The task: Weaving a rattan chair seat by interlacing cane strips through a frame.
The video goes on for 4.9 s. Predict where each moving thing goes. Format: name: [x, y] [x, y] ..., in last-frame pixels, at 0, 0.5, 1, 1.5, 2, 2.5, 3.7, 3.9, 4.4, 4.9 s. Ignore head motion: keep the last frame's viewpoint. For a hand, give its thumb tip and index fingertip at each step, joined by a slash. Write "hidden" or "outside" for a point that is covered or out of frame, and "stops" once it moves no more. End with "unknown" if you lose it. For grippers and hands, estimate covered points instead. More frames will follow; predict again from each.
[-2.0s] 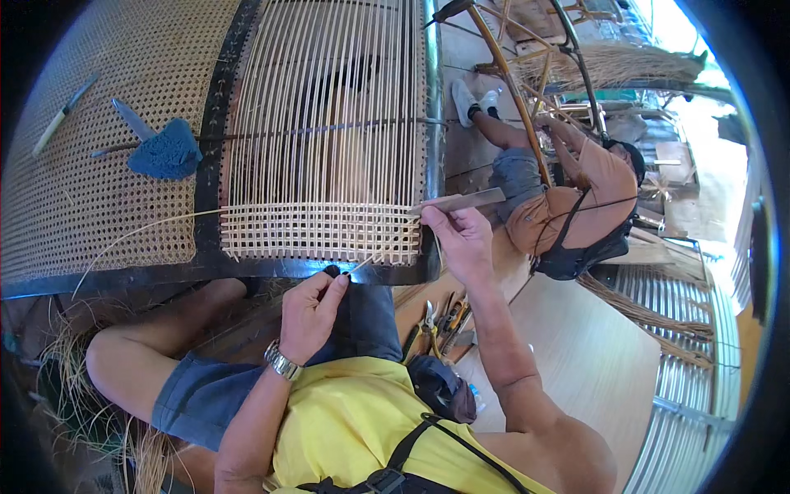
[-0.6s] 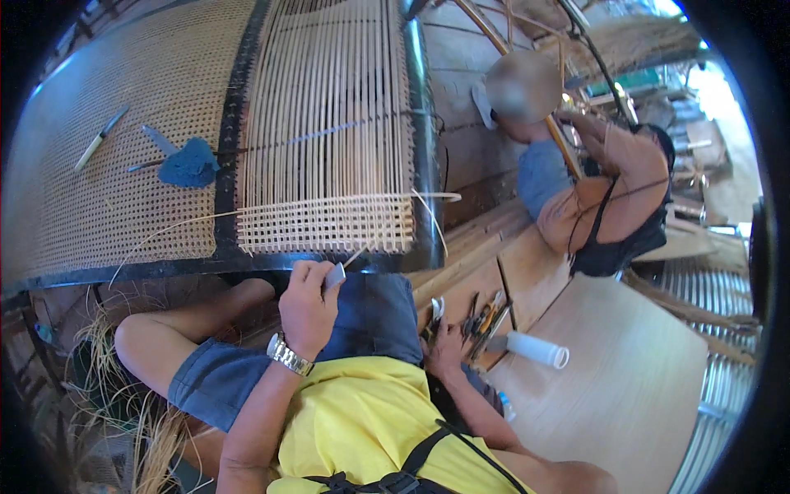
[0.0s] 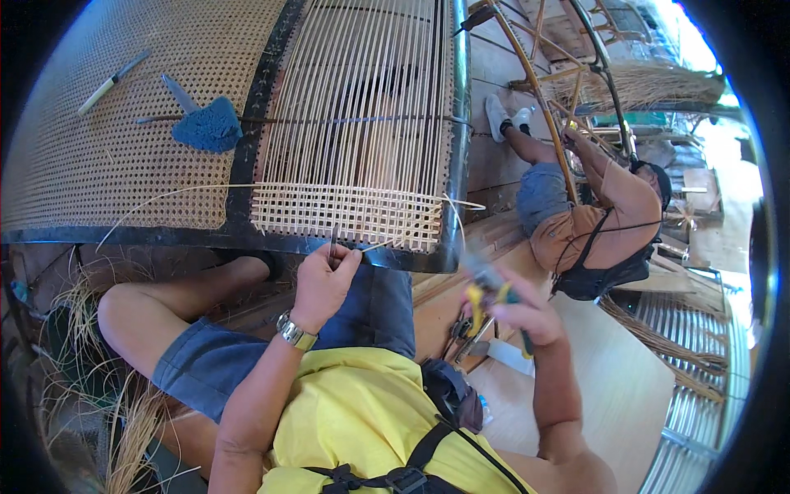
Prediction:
yellow-green handled pruning shears: [494, 294] [435, 274] [433, 265] [431, 271] [439, 327] stops
flat metal blade: [333, 242] [334, 246] [325, 244] [313, 243] [348, 272] [354, 262] [265, 277] stops
short cane offcut: [372, 248] [368, 252] [366, 251] [351, 255] hidden hidden hidden hidden hidden hidden
left hand: [356, 253]/[352, 262] [360, 256]/[357, 265] [357, 252]/[356, 262] [347, 257]/[342, 262] [367, 268]/[359, 251] [373, 251]/[369, 250] [292, 279]/[294, 281] unknown
right hand: [499, 304]/[472, 276] [416, 290]/[424, 286] [417, 277]/[431, 282] [426, 299]/[434, 285] [423, 339]/[451, 325] [396, 248]/[391, 233] [395, 247]/[396, 241] [397, 248]/[394, 239] [398, 232]/[396, 221] [395, 227]/[392, 217]

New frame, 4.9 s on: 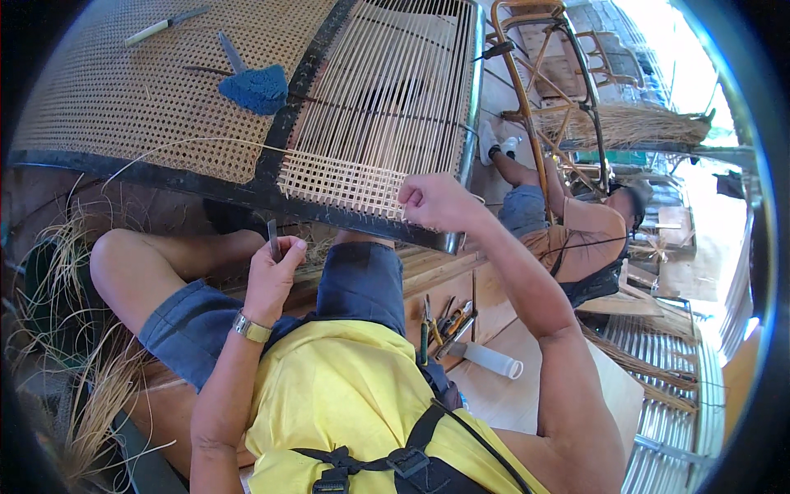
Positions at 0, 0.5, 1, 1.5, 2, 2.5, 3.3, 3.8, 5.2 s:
flat metal blade: [274, 238] [278, 239] [378, 203] [352, 209] [385, 206] [327, 203] [363, 215] [401, 195] [417, 177]
long cane strip: [467, 194] [467, 194] [458, 193] [444, 196] [446, 198] [451, 193] [452, 197] [453, 192] [435, 184]
left hand: [301, 243]/[303, 249] [305, 241]/[306, 245] [405, 211]/[383, 216] [381, 220]/[365, 221] [411, 206]/[403, 208] [351, 212]/[347, 218] [388, 222]/[379, 226] [419, 212]/[408, 204] [434, 177]/[432, 179]
right hand: [408, 210]/[405, 201] [405, 214]/[403, 205] [491, 189]/[498, 183] [488, 199]/[492, 201] [463, 224]/[465, 226] [479, 264]/[475, 269] [491, 222]/[488, 222] [480, 197]/[480, 191] [454, 192]/[457, 189]

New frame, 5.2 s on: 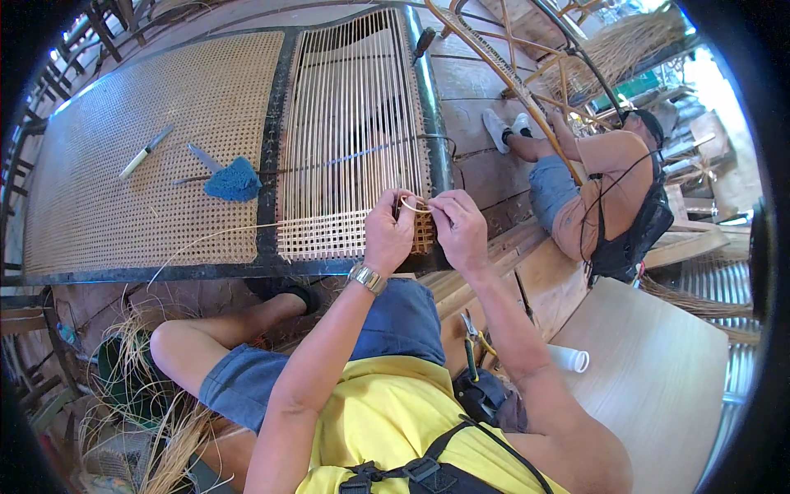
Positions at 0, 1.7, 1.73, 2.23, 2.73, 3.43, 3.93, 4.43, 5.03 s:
right hand: [435, 206]/[436, 202] [436, 208]/[440, 207] [436, 207]/[440, 206] [436, 206]/[440, 203] [438, 209]/[440, 205] [438, 209]/[440, 206] [434, 209]/[438, 207] [452, 280]/[453, 271] [420, 221]/[410, 211]

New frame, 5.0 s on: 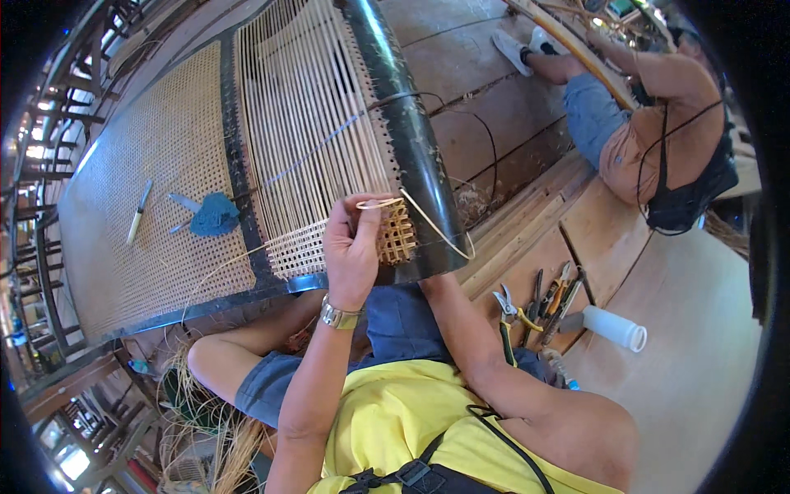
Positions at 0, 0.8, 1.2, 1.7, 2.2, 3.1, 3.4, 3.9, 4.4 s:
flat metal blade: [352, 220] [338, 213] [340, 211] [352, 221] [366, 224] [348, 222] [347, 221] [343, 213] [339, 209]
left hand: [374, 204]/[381, 204] [363, 207]/[370, 201] [367, 202]/[370, 199] [379, 210]/[376, 202] [392, 210]/[385, 203] [375, 212]/[374, 203] [375, 213]/[374, 205] [373, 207]/[375, 204] [371, 206]/[374, 204]
right hand: [419, 198]/[408, 187] [405, 199]/[385, 189] [403, 198]/[381, 188] [404, 209]/[382, 200] [407, 215]/[384, 207] [408, 210]/[385, 198] [413, 210]/[391, 193] unknown

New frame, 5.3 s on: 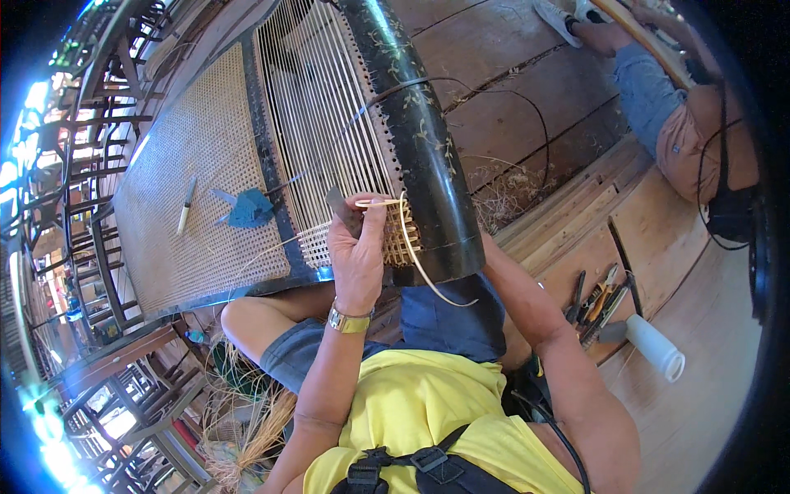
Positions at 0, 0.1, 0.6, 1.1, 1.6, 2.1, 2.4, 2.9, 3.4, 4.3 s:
flat metal blade: [343, 210] [345, 213] [349, 210] [352, 216] [347, 214] [353, 223] [370, 233] [379, 213] [360, 213] [348, 218]
long cane strip: [384, 203] [384, 203] [386, 203] [384, 208] [380, 215] [380, 214] [392, 214] [404, 204] [379, 206] [374, 212]
left hand: [376, 206]/[380, 202] [376, 206]/[379, 201] [379, 204]/[383, 199] [384, 208]/[384, 201] [384, 210]/[383, 201] [389, 211]/[384, 207] [395, 211]/[389, 211] [402, 204]/[397, 199] [392, 210]/[388, 202] [385, 209]/[378, 207]

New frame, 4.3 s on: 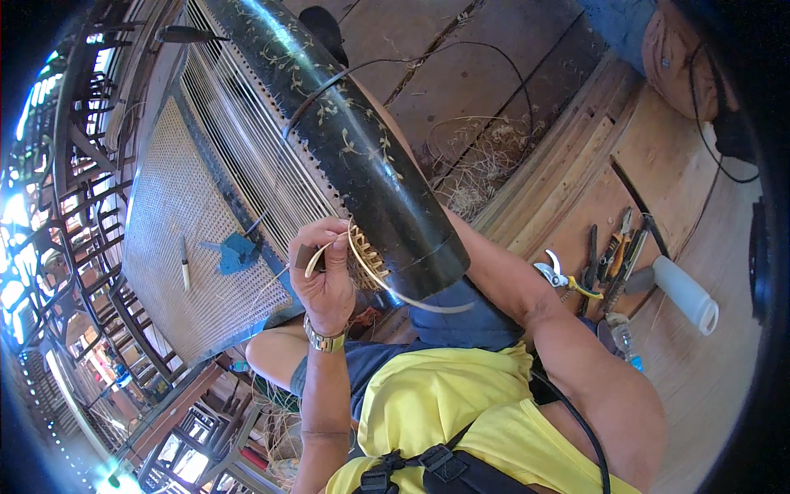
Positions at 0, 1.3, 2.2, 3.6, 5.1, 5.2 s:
flat metal blade: [309, 258] [291, 267] [298, 288] [308, 280] [328, 261] [329, 260]
long cane strip: [333, 242] [328, 243] [334, 252] [340, 240] [356, 228] [358, 228]
left hand: [344, 235]/[336, 235] [324, 248]/[313, 246] [326, 263]/[312, 259] [332, 251]/[324, 250] [352, 235]/[342, 232] [352, 235]/[342, 232]

